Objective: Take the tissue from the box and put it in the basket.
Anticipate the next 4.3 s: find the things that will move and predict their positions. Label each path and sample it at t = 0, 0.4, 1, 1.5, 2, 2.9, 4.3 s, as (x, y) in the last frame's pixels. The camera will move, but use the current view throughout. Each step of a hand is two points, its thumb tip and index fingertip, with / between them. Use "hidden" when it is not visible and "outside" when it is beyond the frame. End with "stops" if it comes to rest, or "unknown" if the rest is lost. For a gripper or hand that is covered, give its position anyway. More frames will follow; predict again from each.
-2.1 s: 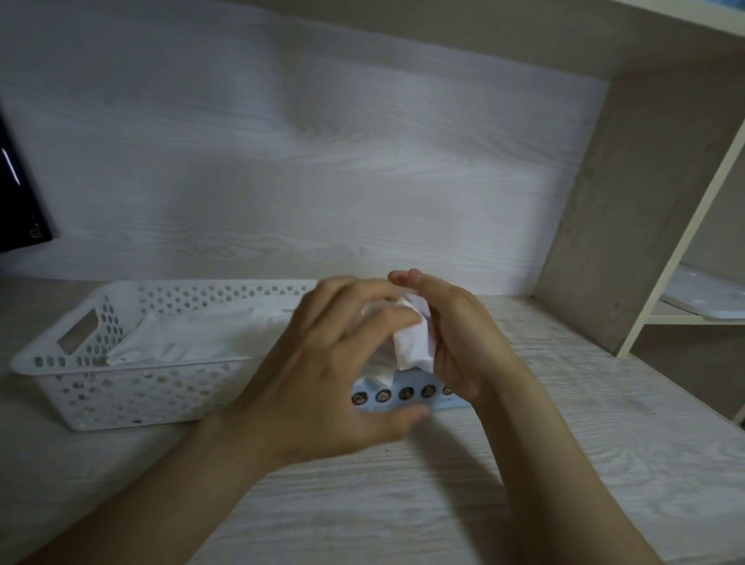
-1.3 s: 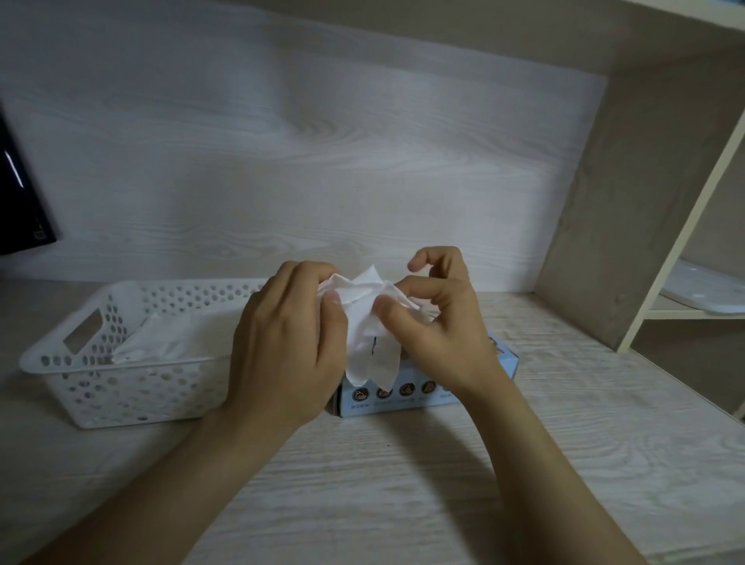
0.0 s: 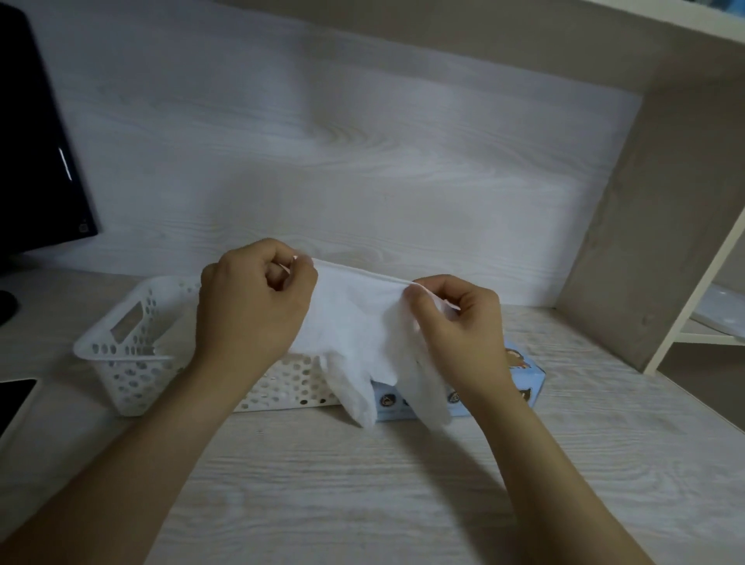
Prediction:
white disposable glove: (361, 326) (284, 312) (231, 318) (255, 320) stops
white disposable glove: hidden hidden hidden hidden hidden (416, 334) (430, 296)
left hand: (299, 257)/(298, 280) (246, 244)/(237, 248) (190, 296)/(207, 292) (239, 316)/(246, 323) (260, 297)/(264, 319) (418, 332)/(390, 330) (401, 316)/(378, 339)
right hand: (414, 294)/(406, 303) (349, 264)/(360, 263) (274, 276)/(292, 276) (313, 301)/(288, 298) (331, 296)/(306, 299) (418, 290)/(404, 305) (466, 256)/(458, 267)

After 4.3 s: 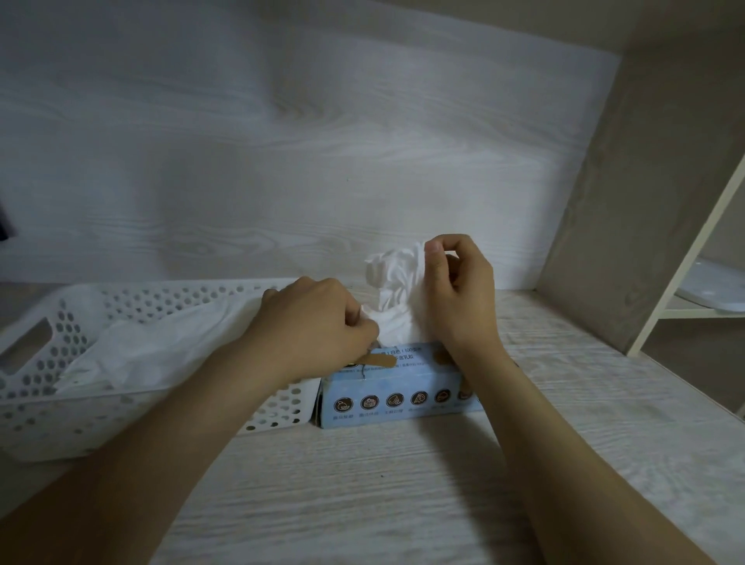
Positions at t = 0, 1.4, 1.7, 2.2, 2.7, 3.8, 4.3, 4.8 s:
white disposable glove: (398, 291) (387, 276) (359, 271) (324, 290) (240, 324) (178, 340) (154, 350) (154, 350)
left hand: (365, 317)/(339, 346) (373, 284)/(357, 282) (328, 247)/(331, 246) (283, 231)/(275, 239) (186, 262)/(175, 279) (164, 323)/(169, 312) (270, 297)/(263, 321) (372, 366)/(352, 363)
right hand: (436, 243)/(429, 256) (424, 242)/(409, 208) (395, 257)/(393, 256) (359, 256)/(367, 257) (318, 272)/(308, 272) (247, 316)/(238, 307) (317, 286)/(292, 284) (395, 334)/(380, 318)

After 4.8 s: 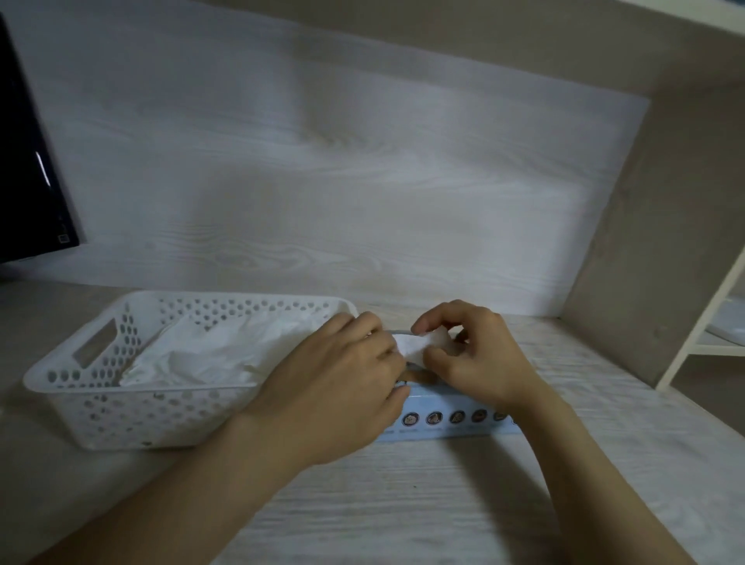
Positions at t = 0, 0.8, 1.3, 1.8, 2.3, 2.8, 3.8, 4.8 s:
white disposable glove: (419, 346) (430, 323) (445, 334) (445, 337) (445, 327) (482, 311) (431, 320) (398, 351)
left hand: (411, 379)/(389, 377) (411, 396)/(408, 374) (415, 394)/(425, 366) (423, 392)/(442, 327) (421, 390)/(442, 338) (419, 390)/(436, 350) (401, 354)/(396, 300) (342, 255)/(343, 293)
right hand: (429, 352)/(415, 336) (437, 282)/(427, 286) (468, 294)/(459, 277) (449, 312)/(459, 334) (455, 284)/(447, 277) (538, 269)/(526, 273) (449, 295)/(427, 283) (422, 288)/(428, 304)

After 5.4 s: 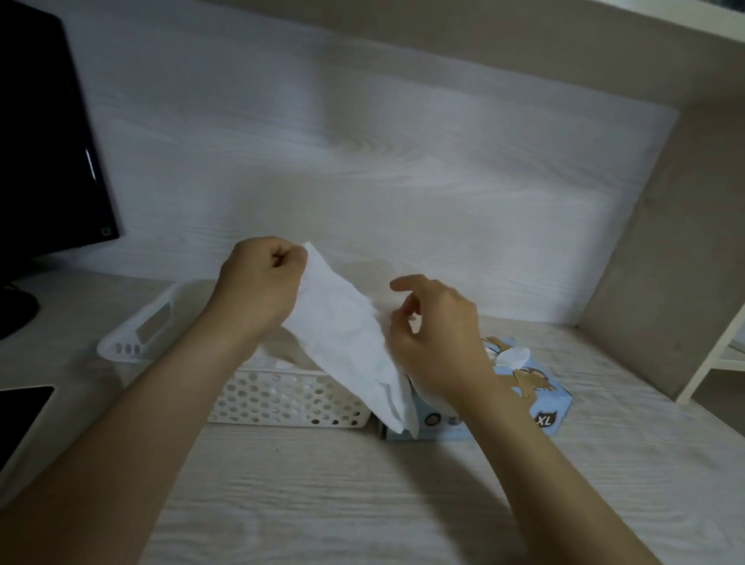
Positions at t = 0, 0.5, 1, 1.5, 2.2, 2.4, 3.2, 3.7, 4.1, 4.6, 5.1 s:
white disposable glove: (347, 338) (291, 320) (256, 328) (288, 335) stops
white disposable glove: hidden hidden hidden hidden (451, 345) (440, 346) (467, 330) (510, 324) (447, 351) (430, 339) (406, 335)
left hand: (294, 248)/(300, 271) (260, 258)/(263, 276) (207, 309)/(207, 286) (303, 339)/(291, 327) (421, 360)/(405, 373) (427, 363)/(409, 373) (464, 397)/(410, 379) (468, 396)/(416, 379) (434, 343)/(436, 320) (417, 305)/(420, 310) (392, 286)/(405, 287)
right hand: (400, 312)/(388, 297) (377, 311)/(371, 313) (330, 310)/(327, 284) (321, 362)/(322, 325) (457, 357)/(438, 333) (454, 336)/(443, 329) (504, 284)/(491, 292) (609, 282)/(588, 293) (450, 314)/(444, 300) (465, 318)/(446, 296) (420, 345)/(422, 332)

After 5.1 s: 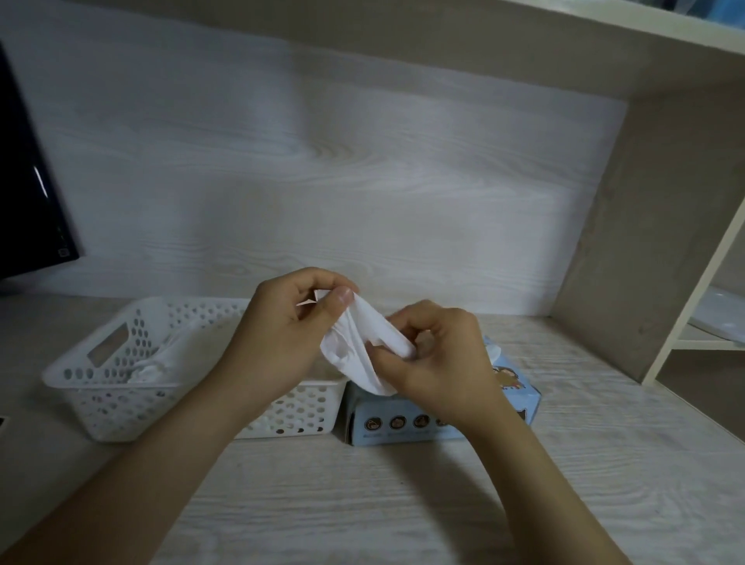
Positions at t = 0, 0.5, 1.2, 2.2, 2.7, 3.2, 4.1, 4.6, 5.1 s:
white disposable glove: (361, 340) (365, 352) (284, 319) (255, 310) (228, 317) (228, 350) stops
white disposable glove: hidden hidden hidden hidden hidden hidden hidden (413, 347) (405, 334)
left hand: (343, 292)/(356, 292) (333, 289)/(334, 278) (249, 269)/(260, 257) (211, 281)/(218, 266) (170, 297)/(192, 293) (202, 321)/(221, 303) (293, 300)/(294, 305) (400, 376)/(379, 373) (418, 396)/(383, 370)
right hand: (377, 348)/(376, 335) (376, 324)/(382, 320) (316, 309)/(341, 319) (282, 301)/(287, 308) (271, 297)/(294, 305) (290, 297)/(294, 283) (344, 291)/(333, 288) (417, 357)/(407, 338) (406, 316)/(406, 316)

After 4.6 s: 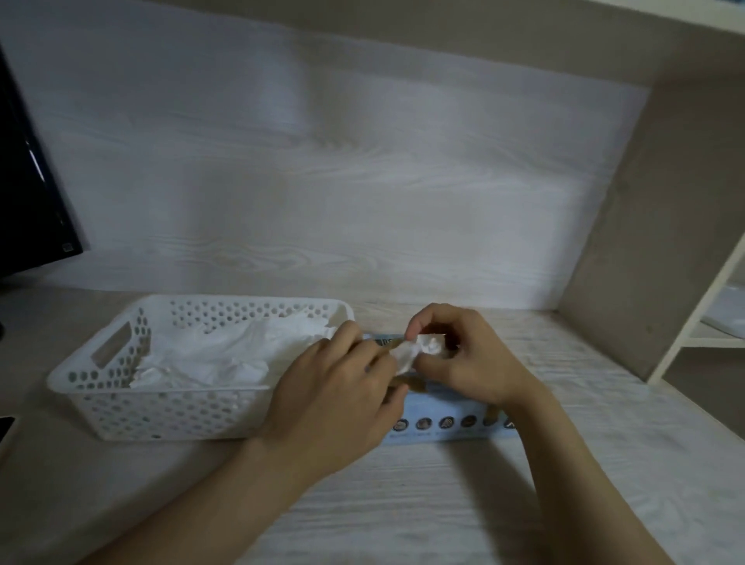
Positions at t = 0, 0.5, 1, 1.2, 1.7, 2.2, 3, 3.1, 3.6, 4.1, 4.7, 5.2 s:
white disposable glove: (416, 348) (407, 336) (428, 322) (419, 319) (425, 330) (455, 322) (455, 325) (441, 333) (409, 342) (384, 352) (370, 339) (326, 335)
left hand: (402, 380)/(381, 375) (420, 400)/(385, 372) (421, 397)/(393, 363) (422, 401)/(382, 370) (419, 401)/(391, 363) (426, 406)/(401, 347) (421, 406)/(396, 364) (423, 398)/(394, 359) (371, 335)/(365, 342) (335, 304)/(346, 305) (294, 282)/(311, 285) (256, 267)/(262, 275)
right hand: (420, 359)/(410, 340) (408, 317)/(408, 317) (450, 282)/(448, 285) (418, 312)/(422, 299) (449, 289)/(436, 284) (515, 265)/(500, 266) (519, 261)/(523, 282) (486, 275)/(502, 287) (417, 309)/(405, 289) (389, 323)/(404, 344) (392, 321)/(424, 329) (377, 291)/(376, 322)

